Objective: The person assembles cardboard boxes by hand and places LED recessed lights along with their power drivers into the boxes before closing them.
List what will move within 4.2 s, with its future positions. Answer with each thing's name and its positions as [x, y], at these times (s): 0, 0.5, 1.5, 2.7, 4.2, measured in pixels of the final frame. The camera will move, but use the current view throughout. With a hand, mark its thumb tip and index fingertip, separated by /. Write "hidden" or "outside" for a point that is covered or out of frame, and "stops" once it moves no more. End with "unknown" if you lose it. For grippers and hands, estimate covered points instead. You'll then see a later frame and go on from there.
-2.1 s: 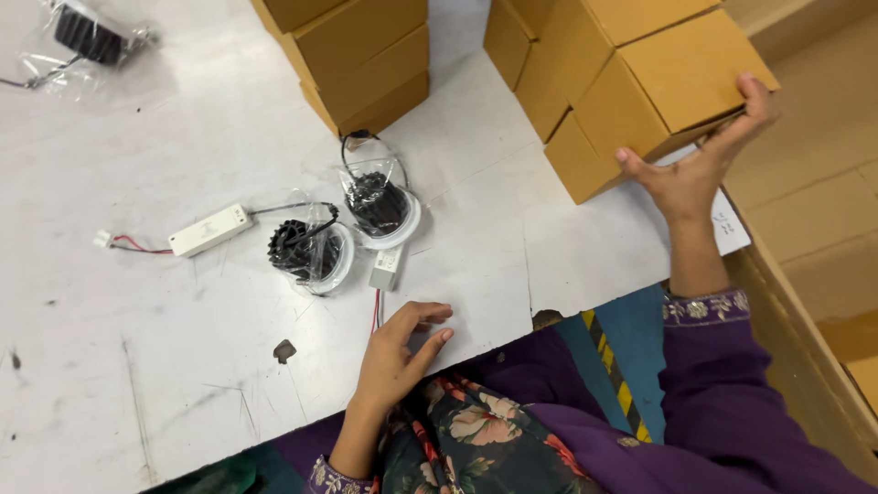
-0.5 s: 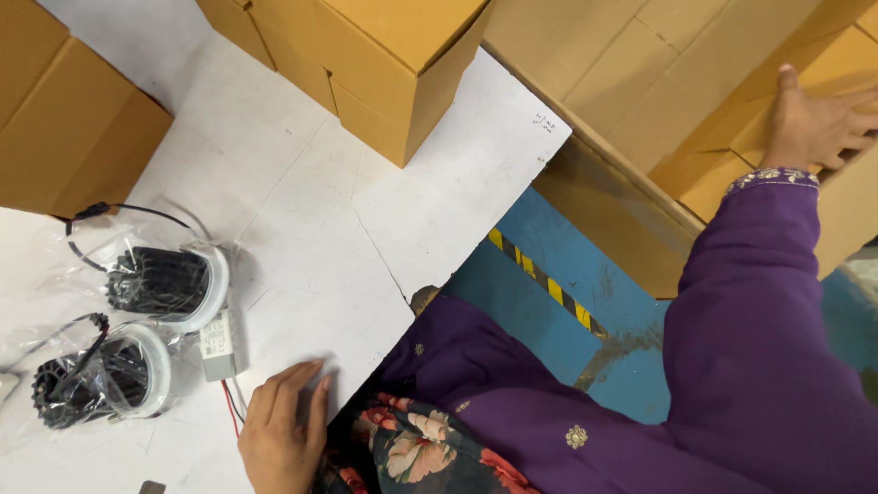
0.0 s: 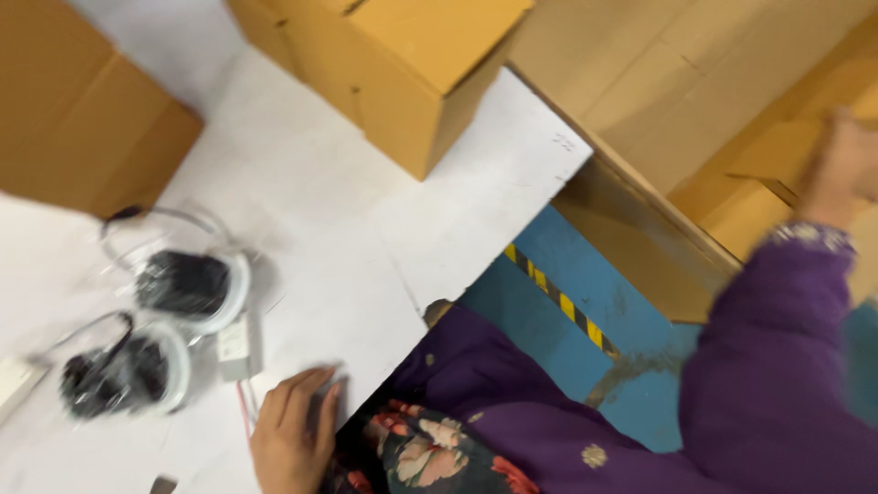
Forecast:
small brown cardboard box: [851, 107] [711, 209] outside outside outside
left hand: [337, 385]/[328, 370] [324, 393]/[314, 379] outside outside outside

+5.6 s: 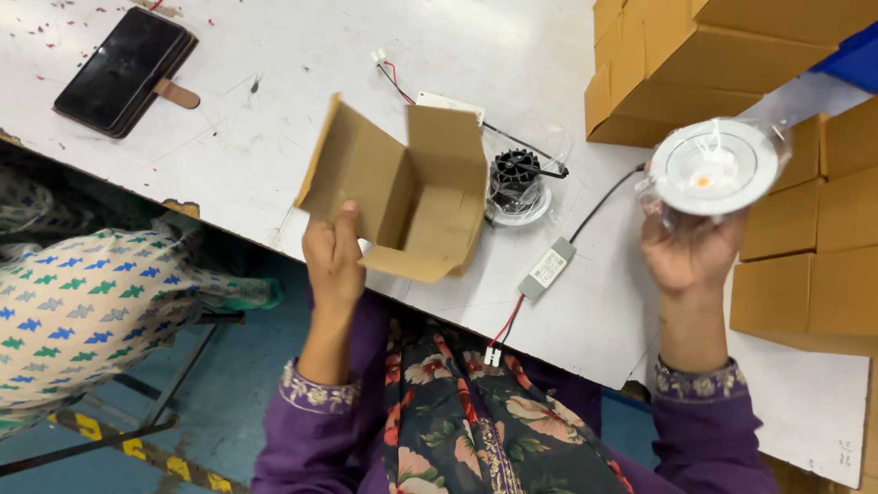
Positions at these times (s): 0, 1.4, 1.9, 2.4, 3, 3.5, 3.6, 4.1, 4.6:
small brown cardboard box: [418, 206] [430, 206] [434, 212] [429, 195] [433, 198] stops
plastic-wrapped LED recessed light: [711, 167] [447, 209] [476, 209] [461, 210] [436, 222] stops
gray LED driver with wires: [547, 269] [490, 274] [576, 229] [415, 134] [434, 156] [447, 169] [447, 171] [448, 173] [446, 180]
left hand: [352, 205]/[366, 200] [455, 270]/[428, 255] [482, 239]/[438, 181] [442, 226]/[449, 199] [415, 240]/[420, 184] [428, 201]/[442, 154] [423, 184]/[443, 153] [432, 170]/[437, 159] [417, 200]/[435, 173]
right hand: [748, 186]/[695, 151] [513, 246]/[542, 192] [559, 237]/[582, 196] [421, 150]/[403, 100] [434, 180]/[407, 166] [534, 192]/[499, 172] [535, 214]/[502, 194] [484, 170]/[472, 160] [496, 196]/[469, 184]

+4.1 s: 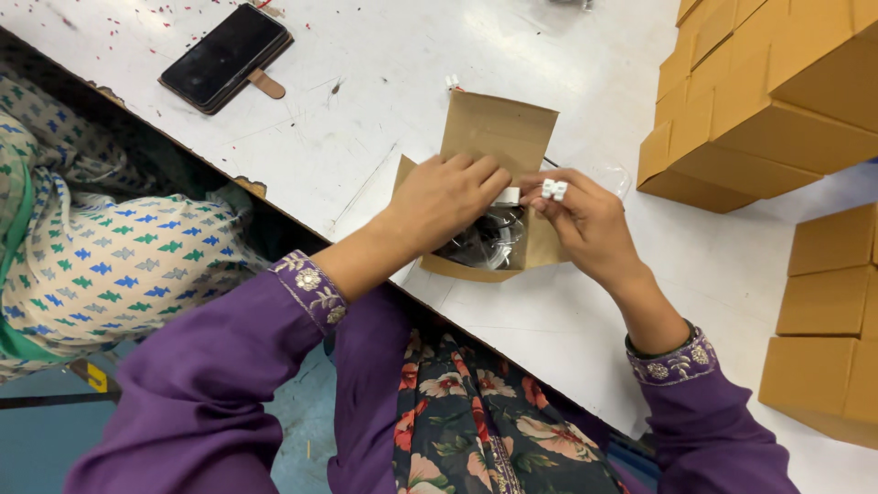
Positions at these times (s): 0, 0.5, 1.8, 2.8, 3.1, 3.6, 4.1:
small brown cardboard box: [483, 220] [482, 219] [476, 211] [485, 246] [480, 243] [475, 237] [472, 235]
gray LED driver with wires: [503, 196] [498, 202] [456, 185] hidden hidden hidden hidden
left hand: [486, 191]/[492, 181] [465, 217]/[487, 194] [489, 251]/[485, 233] [453, 301]/[470, 267] [463, 291]/[470, 267] [455, 278]/[469, 256] [466, 284]/[467, 272]
right hand: [538, 199]/[528, 188] [545, 225]/[523, 209] [511, 227]/[503, 213] [530, 256]/[540, 234] [539, 273]/[539, 244] [513, 277]/[518, 259] [514, 270]/[515, 263]

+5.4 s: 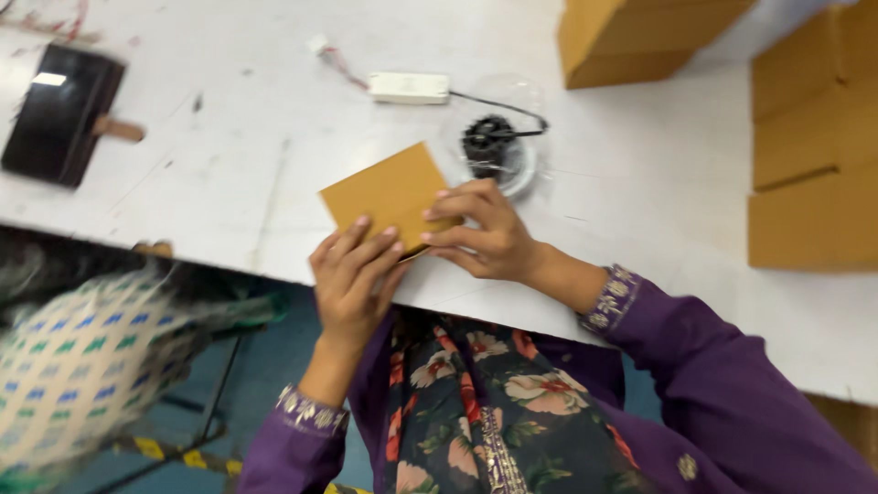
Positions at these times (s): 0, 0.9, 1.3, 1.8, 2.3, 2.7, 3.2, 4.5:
small brown cardboard box: [391, 203] [584, 312] outside hidden hidden hidden hidden hidden
small brown cardboard box: hidden hidden hidden hidden hidden outside outside [436, 271]
left hand: [405, 260]/[396, 245] [581, 371]/[574, 285] [519, 271]/[519, 249] [523, 281]/[524, 270] [514, 305]/[518, 299] [510, 292]/[508, 286] [521, 288]/[522, 281] [451, 339]/[432, 309]
right hand: [431, 254]/[428, 240] [581, 363]/[565, 263] outside unknown

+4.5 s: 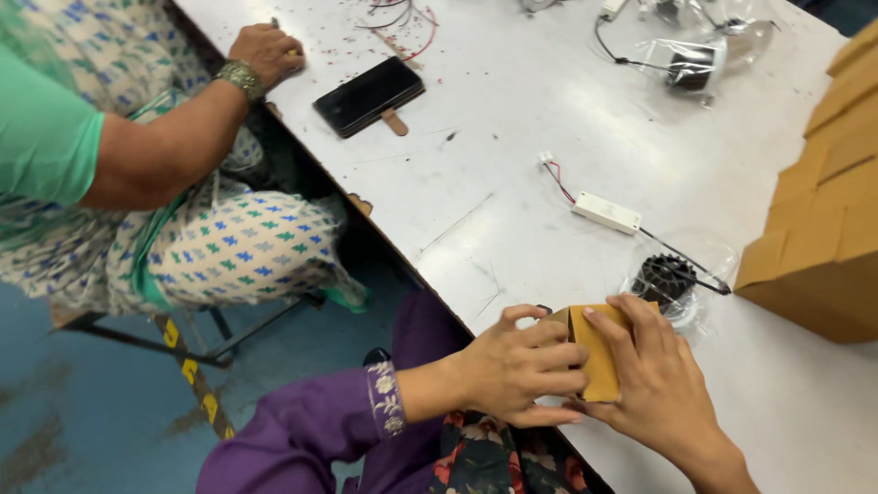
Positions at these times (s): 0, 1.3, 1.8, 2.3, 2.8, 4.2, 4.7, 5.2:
small brown cardboard box: [593, 353] [552, 296] [544, 286] [555, 281] [542, 264] [551, 236] [554, 241] [557, 244]
plastic-wrapped LED recessed light: [667, 285] [667, 285] [667, 285] [667, 285] hidden [689, 298] [671, 308] [690, 297]
left hand: [576, 414]/[572, 380] [556, 357]/[550, 325] [558, 352]/[532, 311] [505, 288]/[498, 285] [528, 325]/[508, 240] [545, 295]/[520, 235] [548, 297]/[522, 237] [549, 299]/[509, 221]
right hand: [578, 401]/[595, 307] [581, 346]/[605, 289] [558, 316]/[589, 263] [555, 312]/[600, 250] [629, 251]/[624, 221] [692, 283]/[712, 260] [688, 362]/[689, 282] [682, 315]/[692, 277]

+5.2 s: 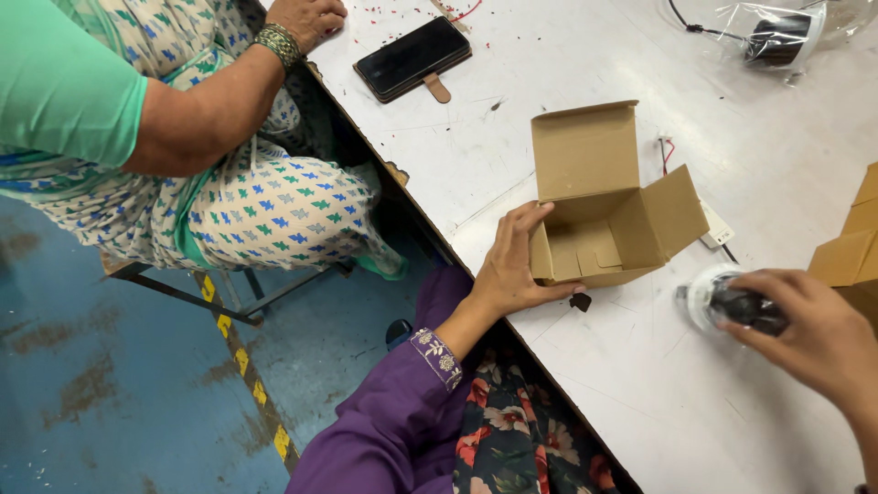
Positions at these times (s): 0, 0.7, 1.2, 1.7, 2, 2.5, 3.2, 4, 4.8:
small brown cardboard box: [598, 233] [604, 261] [610, 262] [619, 255] [609, 243] [611, 243] [602, 255] [604, 264] [595, 263]
plastic-wrapped LED recessed light: [737, 303] [659, 258] [607, 274] [619, 264] [627, 252] [634, 248] [612, 266] [617, 276] [617, 276]
white LED driver with wires: [713, 228] [713, 228] [713, 228] [713, 228] [736, 255] outside [675, 183] [611, 240] [609, 240]
left hand: [581, 291]/[548, 204] [583, 315]/[570, 220] [582, 315]/[570, 221] [594, 312]/[581, 219] [620, 271]/[632, 215] [629, 275]/[629, 230] [595, 284]/[625, 269] [569, 258]/[574, 215] [566, 278]/[573, 256]
right hand: [725, 322]/[743, 282] [679, 300]/[667, 241] [616, 298]/[589, 256] [860, 256]/[872, 250] [698, 286]/[727, 267] outside [671, 198]/[662, 175] [634, 257]/[635, 254] [635, 294]/[641, 258]

